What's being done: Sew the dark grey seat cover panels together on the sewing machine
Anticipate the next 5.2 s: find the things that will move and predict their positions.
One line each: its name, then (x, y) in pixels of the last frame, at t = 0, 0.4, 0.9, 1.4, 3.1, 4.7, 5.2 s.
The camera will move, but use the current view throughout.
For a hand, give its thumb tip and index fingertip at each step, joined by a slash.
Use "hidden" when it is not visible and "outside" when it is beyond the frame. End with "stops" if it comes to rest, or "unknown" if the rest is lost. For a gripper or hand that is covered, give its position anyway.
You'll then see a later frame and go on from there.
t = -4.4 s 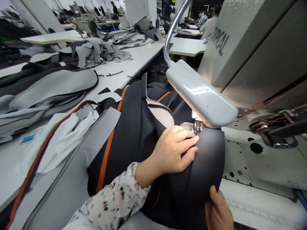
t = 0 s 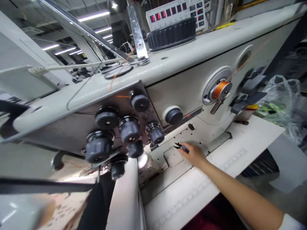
dark grey seat cover with orange trim: hidden hidden hidden outside (118, 201) (108, 222) (106, 212)
blue thread snips: (182, 148) (198, 149) (248, 156) (228, 147) stops
right hand: (179, 149)/(181, 145) (195, 150)/(194, 142) (219, 150)/(219, 138) outside/(181, 209) (164, 163)/(164, 162) unknown

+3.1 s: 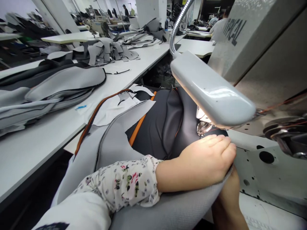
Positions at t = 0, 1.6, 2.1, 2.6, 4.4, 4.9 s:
dark grey seat cover with orange trim: (158, 141) (155, 149) (157, 141) (157, 139) (158, 132) (158, 132)
left hand: (231, 157)/(231, 147) (222, 228)/(211, 212) (226, 204)/(216, 181) (223, 186)/(214, 165) (217, 178)/(210, 166) (213, 162)/(211, 162)

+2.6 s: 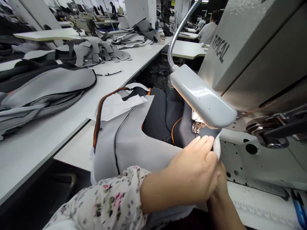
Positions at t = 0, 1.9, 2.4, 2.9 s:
dark grey seat cover with orange trim: (156, 141) (156, 134) stops
left hand: (218, 178)/(209, 161) (213, 171)/(206, 162) (208, 158)/(207, 158) (210, 158)/(208, 152)

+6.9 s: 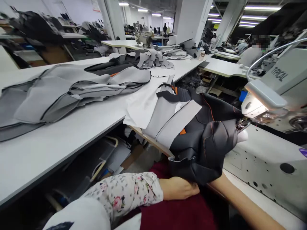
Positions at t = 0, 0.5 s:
left hand: (188, 189)/(196, 187) (186, 201)/(188, 198)

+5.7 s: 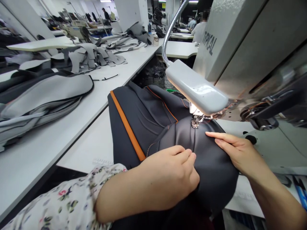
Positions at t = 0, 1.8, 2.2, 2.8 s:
dark grey seat cover with orange trim: (173, 144) (166, 144) (164, 148) (153, 147)
left hand: (189, 180)/(191, 172) (189, 135)/(196, 138) (187, 139)/(193, 143) outside/(134, 217)

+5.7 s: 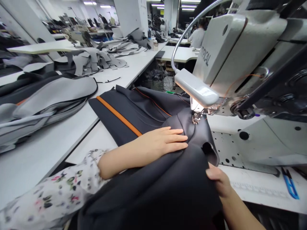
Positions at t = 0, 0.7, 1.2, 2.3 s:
dark grey seat cover with orange trim: (161, 150) (171, 146) (174, 143) (177, 144)
left hand: (176, 151)/(189, 147) (187, 146)/(185, 149) (188, 142)/(185, 146) (194, 134)/(195, 135)

